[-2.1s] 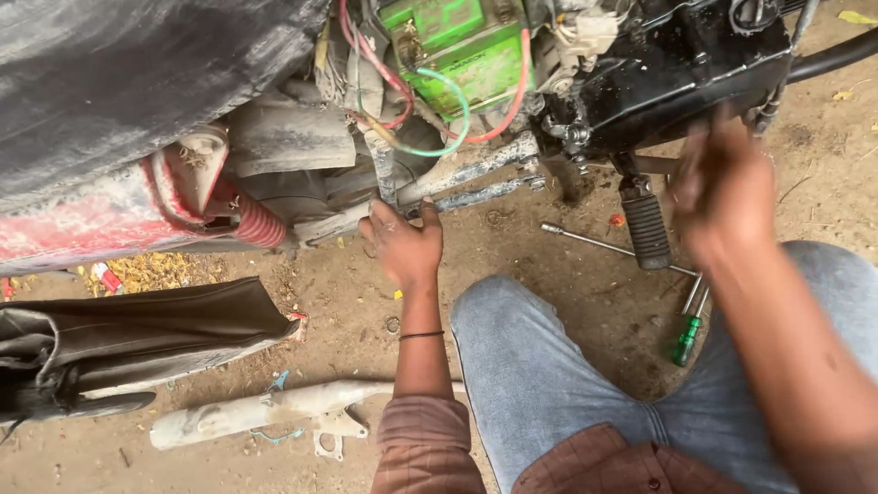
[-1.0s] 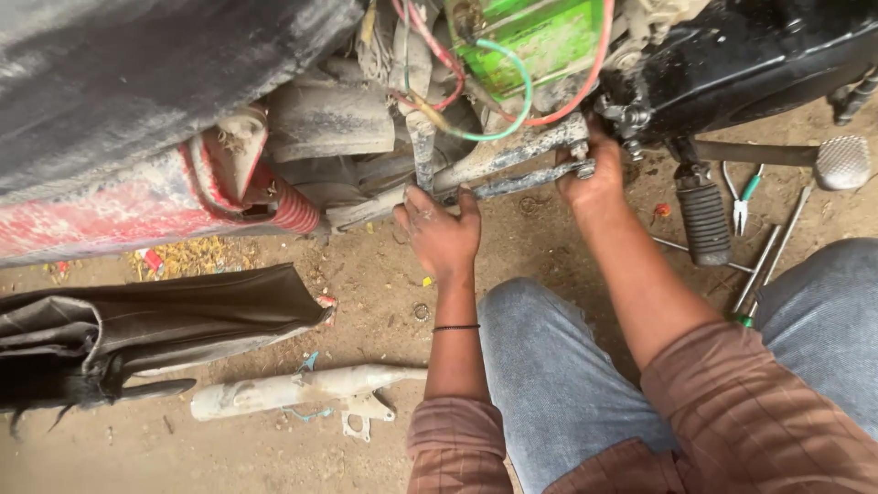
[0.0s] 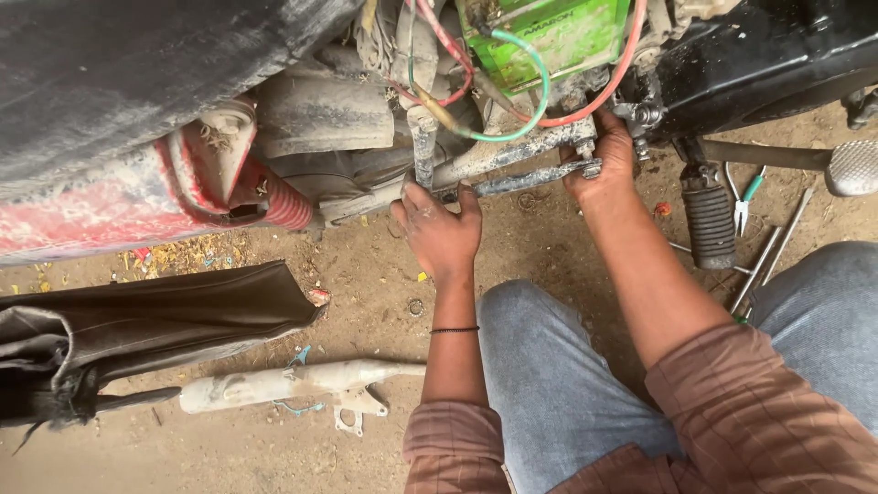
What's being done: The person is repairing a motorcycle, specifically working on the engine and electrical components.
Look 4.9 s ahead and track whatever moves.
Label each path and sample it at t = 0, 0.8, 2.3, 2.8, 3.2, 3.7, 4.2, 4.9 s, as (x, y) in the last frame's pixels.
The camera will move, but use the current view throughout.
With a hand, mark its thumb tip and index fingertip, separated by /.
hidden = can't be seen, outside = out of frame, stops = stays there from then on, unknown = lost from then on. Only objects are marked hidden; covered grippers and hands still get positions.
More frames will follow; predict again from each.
pliers with one teal grip: (741, 204) (741, 204) (741, 204) (727, 187) (785, 193) outside (863, 24) (795, 2)
left hand: (464, 186)/(416, 182) (463, 190)/(411, 185) (461, 183)/(397, 173) (469, 175)/(414, 150) (482, 171)/(424, 160) (842, 158)/(831, 161) (801, 42)/(774, 75) (648, 231)/(657, 237)
right hand: (598, 103)/(594, 101) (596, 105)/(581, 100) (597, 227)/(598, 226) (708, 205)/(726, 206) (802, 179)/(826, 188) outside (857, 97)/(826, 82) (796, 60)/(789, 42)

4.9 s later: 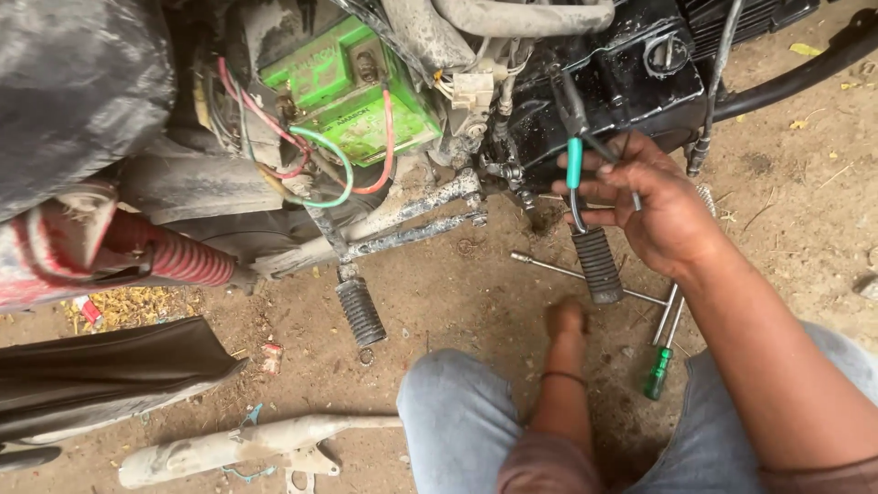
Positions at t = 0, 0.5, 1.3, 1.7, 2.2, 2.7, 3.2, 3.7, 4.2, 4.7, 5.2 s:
pliers with one teal grip: (578, 137) (571, 140) (588, 125) (617, 126) (614, 120) (599, 125) (600, 120) stops
left hand: (570, 292)/(578, 298) (595, 281)/(601, 297) (693, 300)/(685, 310) (750, 341)/(736, 337) (637, 270)/(635, 256) (576, 169)/(588, 186) (585, 168)/(599, 183) (601, 175)/(611, 184) (600, 172)/(610, 180) (596, 172)/(606, 176) (593, 179)/(602, 187)
right hand: (606, 173)/(603, 156) (605, 174)/(605, 155) (606, 191)/(598, 148) (632, 180)/(620, 112) (637, 172)/(619, 106) (624, 184)/(608, 111) (632, 176)/(609, 108) (637, 185)/(614, 111) (635, 190)/(609, 113) (630, 189)/(605, 111) (627, 191)/(608, 109)

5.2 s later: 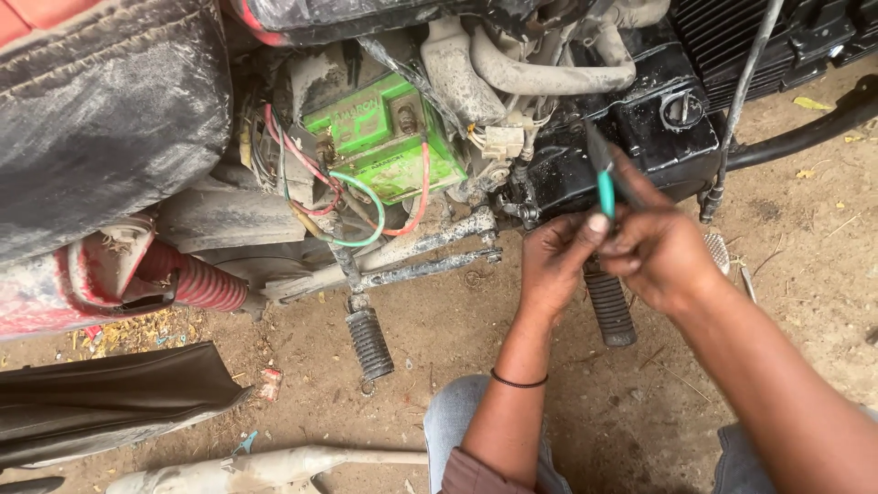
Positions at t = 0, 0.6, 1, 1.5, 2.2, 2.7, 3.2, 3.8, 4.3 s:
pliers with one teal grip: (602, 167) (601, 182) (598, 180) (583, 167) (576, 172) (821, 270) (654, 277) stops
long ring spanner: hidden hidden hidden hidden hidden (725, 195) (736, 189) outside (669, 63)
left hand: (595, 221)/(603, 227) (595, 210)/(597, 229) (594, 194)/(595, 212) (577, 188)/(584, 206) (553, 197)/(577, 217) (595, 249)/(586, 252) (600, 251)/(590, 247) (607, 247)/(595, 241) (607, 248)/(595, 242)
right hand: (628, 234)/(607, 154) (633, 252)/(609, 165) (638, 246)/(602, 157) (612, 225)/(585, 151) (595, 233)/(575, 152) (851, 307)/(808, 246) (746, 188)/(723, 187) (791, 272)/(788, 249) (599, 103)/(612, 86)

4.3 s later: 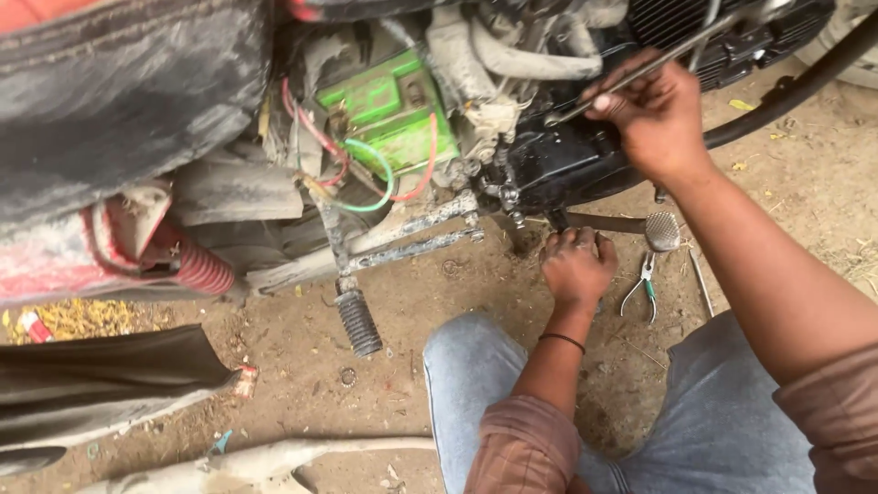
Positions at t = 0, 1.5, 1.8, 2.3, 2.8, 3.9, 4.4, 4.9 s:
long ring spanner: (658, 62) (561, 90) (499, 108) (641, 52) (611, 50) (608, 56) (596, 76) (626, 183)
left hand: (599, 239)/(588, 235) (542, 135)/(532, 126) (557, 119)/(545, 112) (537, 134)/(529, 122) (537, 133)/(524, 114) (529, 135)/(514, 109) (520, 132)/(513, 114) (556, 148)/(521, 120)
right hand: (596, 100)/(608, 84) (570, 70)/(594, 47) (514, 113)/(500, 90) (734, 32)/(743, 17) (710, 4)/outside (671, 18)/(660, 6) (653, 65)/(673, 52) (653, 206)/(652, 213)

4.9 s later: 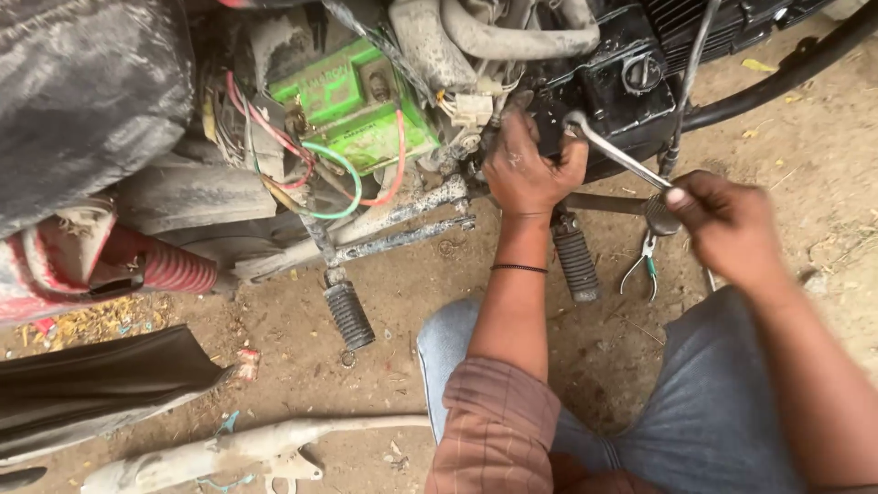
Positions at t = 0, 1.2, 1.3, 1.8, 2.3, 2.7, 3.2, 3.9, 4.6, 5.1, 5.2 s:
long ring spanner: (645, 172) (626, 173) (624, 173) (618, 177) (796, 224) (608, 263) stops
open-end spanner: hidden hidden hidden hidden hidden (623, 189) (689, 192) (598, 77) (596, 79) (598, 73) (600, 72)
left hand: (566, 131)/(528, 99) (523, 122)/(502, 106) (523, 121)/(503, 106) (526, 122)/(502, 104) (527, 129)/(503, 117) (526, 123)/(508, 109) (522, 121)/(501, 107) (537, 123)/(510, 109) (535, 118)/(519, 123) stops
right hand: (669, 194)/(666, 201) (636, 207)/(623, 218) (634, 208)/(621, 217) (632, 209)/(617, 217) (794, 247)/(781, 247) (668, 244)/(662, 242) (702, 189)/(679, 195) (668, 81)/(627, 73) (624, 78)/(616, 79) (619, 69)/(620, 73) (617, 72)/(628, 72)

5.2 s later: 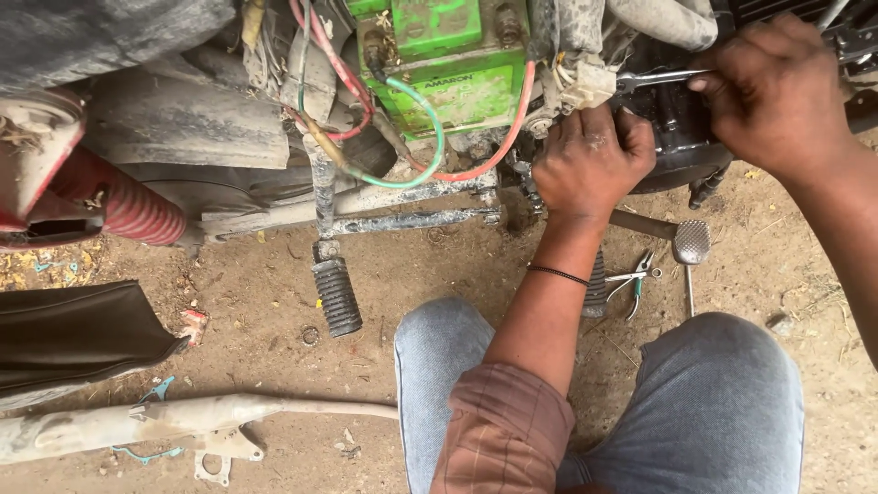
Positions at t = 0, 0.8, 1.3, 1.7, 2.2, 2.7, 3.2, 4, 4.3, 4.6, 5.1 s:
open-end spanner: (680, 75) (670, 76) (668, 72) (669, 75) (664, 66) (667, 60) (665, 57) (670, 62) stops
left hand: (614, 112)/(594, 114) (616, 109)/(594, 119) (616, 106)/(596, 119) (617, 106)/(593, 104) (619, 104)/(594, 89) (629, 93)/(604, 71) (622, 94)/(596, 73) (634, 98)/(608, 76) stops
right hand: (709, 79)/(723, 81) (707, 81)/(713, 85) (705, 77)/(705, 77) (701, 79)/(699, 70) (701, 61)/(706, 70) (706, 64)/(700, 68) (707, 61)/(701, 62) (706, 57)/(711, 64) (719, 61)/(725, 69) (722, 62)/(727, 72) (725, 69)/(725, 74)

